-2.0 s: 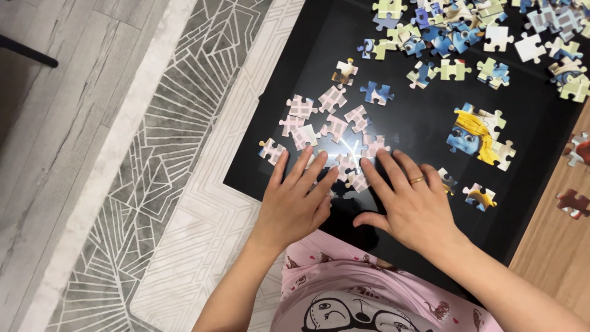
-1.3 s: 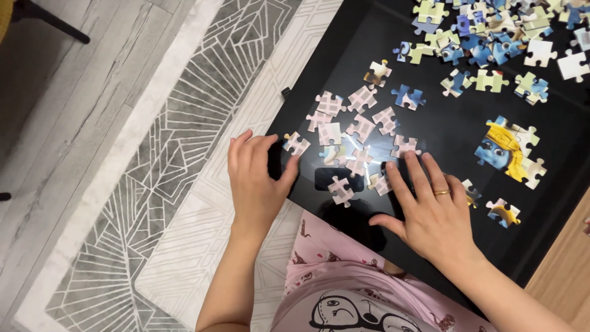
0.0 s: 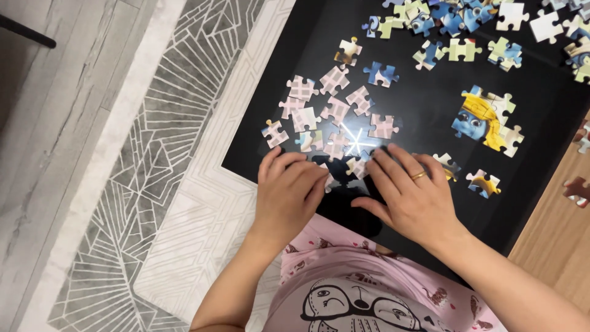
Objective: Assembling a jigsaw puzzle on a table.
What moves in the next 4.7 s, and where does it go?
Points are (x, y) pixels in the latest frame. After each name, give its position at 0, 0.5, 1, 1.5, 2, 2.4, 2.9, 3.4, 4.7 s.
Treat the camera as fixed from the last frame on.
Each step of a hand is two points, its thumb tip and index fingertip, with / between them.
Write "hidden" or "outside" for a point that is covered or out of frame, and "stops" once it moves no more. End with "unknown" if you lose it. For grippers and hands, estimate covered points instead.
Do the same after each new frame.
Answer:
pink puzzle piece with blue corner: (383, 126) (383, 126) (383, 126) (383, 126) (409, 131) (447, 104) (446, 106) (425, 100) (408, 180)
left hand: (321, 178)/(322, 172) (327, 168)/(322, 149) (305, 165)/(309, 157) (334, 169)/(330, 155) (406, 130)/(402, 117) (447, 98)/(450, 86) (446, 95)/(452, 85) (424, 87)/(428, 77) (422, 172)/(422, 158)
right hand: (357, 199)/(372, 162) (349, 214)/(361, 169) (350, 218)/(380, 207) (352, 211)/(369, 178) (476, 152)/(508, 117) (468, 157)/(501, 113) (464, 160)/(499, 113) outside (480, 196)/(500, 173)

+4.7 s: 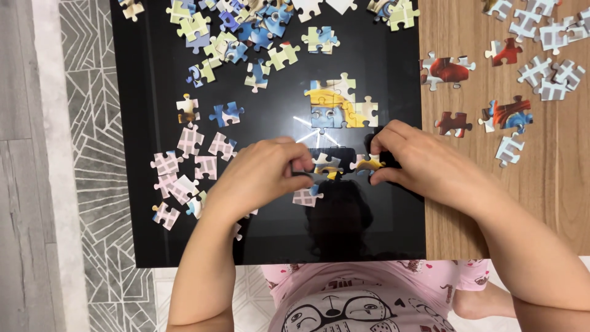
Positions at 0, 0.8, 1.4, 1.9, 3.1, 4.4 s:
yellow, dark and white puzzle piece: (326, 166) (344, 128) (339, 122) (338, 121) (308, 127) (337, 114)
yellow, pink and blue puzzle piece: (367, 164) (365, 125) (371, 118) (374, 109) (377, 117) (367, 160)
left hand: (307, 187)/(302, 174) (334, 136)/(331, 125) (320, 126)/(320, 109) (322, 124)/(323, 109) (297, 111)/(309, 105) (321, 118)/(327, 104)
right hand: (373, 181)/(380, 152) (382, 126)/(381, 117) (390, 119)/(389, 106) (400, 106)/(395, 96) (402, 116)/(400, 112) (384, 164)/(389, 157)

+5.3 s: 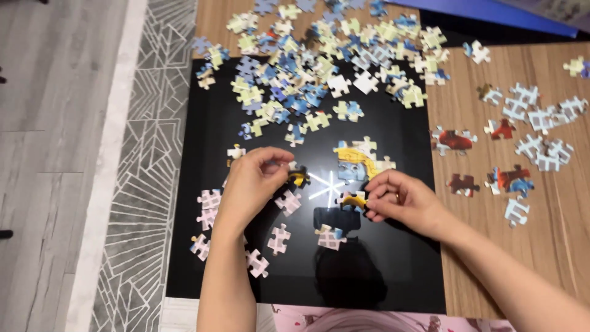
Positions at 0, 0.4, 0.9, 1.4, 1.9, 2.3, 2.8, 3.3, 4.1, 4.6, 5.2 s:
yellow, dark and white puzzle piece: (297, 174) (276, 192) (262, 215) (266, 218) stops
yellow, pink and blue puzzle piece: (354, 200) (320, 198) (315, 204) stops
pile of green and blue puzzle pieces: (304, 74) (304, 74) (304, 74) (304, 74) (299, 76) (299, 76) (299, 73) (304, 68) (321, 56) (325, 52) (325, 50)
left hand: (286, 168)/(289, 156) (274, 182)/(273, 170) (270, 205)/(265, 196) (271, 160)/(254, 138) (279, 155)/(247, 130) (283, 143)/(266, 119) (277, 143)/(248, 123) (276, 141)/(247, 119) (296, 144)/(280, 115) stops
right hand: (374, 205)/(369, 192) (337, 201)/(334, 192) (319, 187)/(321, 177) (279, 166)/(272, 122) (286, 175)/(277, 127) (293, 187)/(288, 133) (283, 165)/(284, 116) (294, 150)/(294, 99) (301, 101)/(291, 68) (301, 82)/(308, 27) (287, 81)/(286, 38)

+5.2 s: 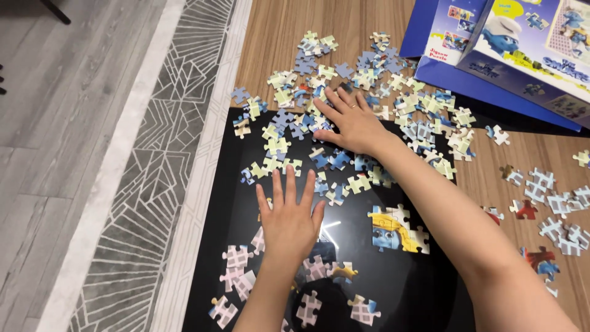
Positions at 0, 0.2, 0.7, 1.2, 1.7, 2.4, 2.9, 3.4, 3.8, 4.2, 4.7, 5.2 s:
pink checked puzzle piece with blue back: hidden hidden hidden hidden hidden (340, 100) (338, 103) (344, 108) (340, 108) (340, 113) (405, 123) (375, 240)
green and blue puzzle piece: hidden hidden hidden (343, 75) (342, 104) (343, 128) stops
pile of green and blue puzzle pieces: (360, 115) (360, 116) (360, 117) (351, 134) stops
left hand: (323, 202)/(311, 170) (323, 202)/(311, 171) (324, 200)/(312, 169) (324, 199)/(311, 168) (323, 198)/(310, 167) (324, 198)/(311, 167) (324, 198)/(312, 167) (321, 201)/(308, 169) (328, 183)/(321, 150) (320, 145)/(316, 121) (287, 227)/(286, 209) (324, 311)/(315, 281)
right hand: (316, 136)/(319, 96) (321, 142)/(326, 100) (322, 136)/(320, 98) (337, 87)/(347, 80) (346, 93)/(344, 97) (347, 104)/(351, 99) (341, 111)/(341, 93) (348, 116)/(347, 97) (352, 111)/(345, 107) (342, 118)/(336, 105) (416, 127)/(418, 123) (393, 237)/(387, 231)

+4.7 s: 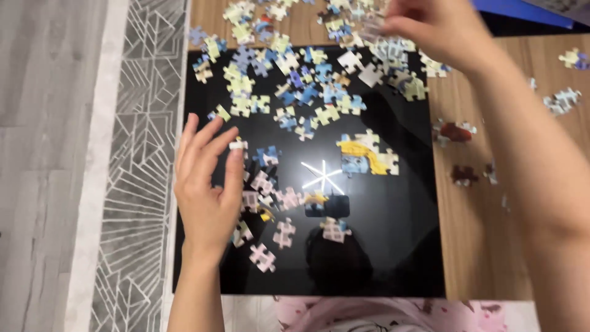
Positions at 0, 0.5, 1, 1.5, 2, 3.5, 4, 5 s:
pink puzzle piece with blue corner: (336, 230) (336, 230) (336, 230) (336, 230) (336, 230) (336, 230) (334, 226) (270, 219)
pink checked puzzle piece with blue back: (372, 28) (346, 160) (326, 174) (338, 165) (352, 144) (222, 219) (233, 253) hidden
left hand: (238, 152)/(234, 134) (297, 227)/(285, 203) (311, 193)/(301, 173) (326, 161)/(321, 144) (337, 151)/(336, 138) (212, 224)/(209, 213) (222, 256)/(217, 247) (258, 211)/(237, 174)
right hand: (385, 29)/(388, 25) (363, 154)/(358, 149) (345, 164)/(337, 161) (354, 172)/(360, 163) (366, 155)/(380, 152) (358, 192)/(352, 171) (336, 241)/(328, 228) (258, 232)/(260, 172)

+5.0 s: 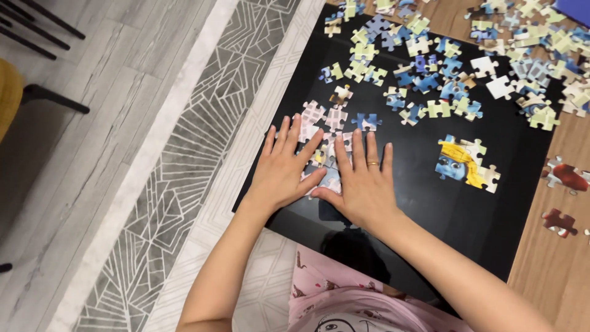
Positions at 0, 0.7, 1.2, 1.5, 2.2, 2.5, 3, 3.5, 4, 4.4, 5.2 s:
yellow, pink and blue puzzle piece: (388, 185) (388, 185) (388, 185) (388, 185) (353, 174) (357, 167) stops
brown and white puzzle piece: (341, 95) (331, 90) (369, 117) (389, 182) (371, 159) (364, 149) (364, 149) (364, 149) (364, 149) (364, 149) hidden
pale green puzzle piece: hidden hidden hidden hidden hidden hidden hidden outside outside (369, 1) hidden
pile of green and blue puzzle pieces: (447, 60) (447, 60) (447, 60) (447, 60) (447, 60) (457, 34) (472, 23) (492, 18) (501, 11) stops
left hand: (325, 171)/(320, 129) (350, 181)/(344, 138) (346, 186)/(343, 144) (342, 186)/(330, 140) (348, 154)/(340, 112) (354, 73)/(344, 34) (406, 68)/(404, 24) outside outside outside outside
right hand: (316, 190)/(341, 135) (339, 101)/(336, 85) (378, 113)/(382, 104) (399, 183)/(397, 175) (357, 182)/(361, 146) (390, 98)/(403, 57) (410, 75)/(434, 21) (370, 36)/outside outside outside outside

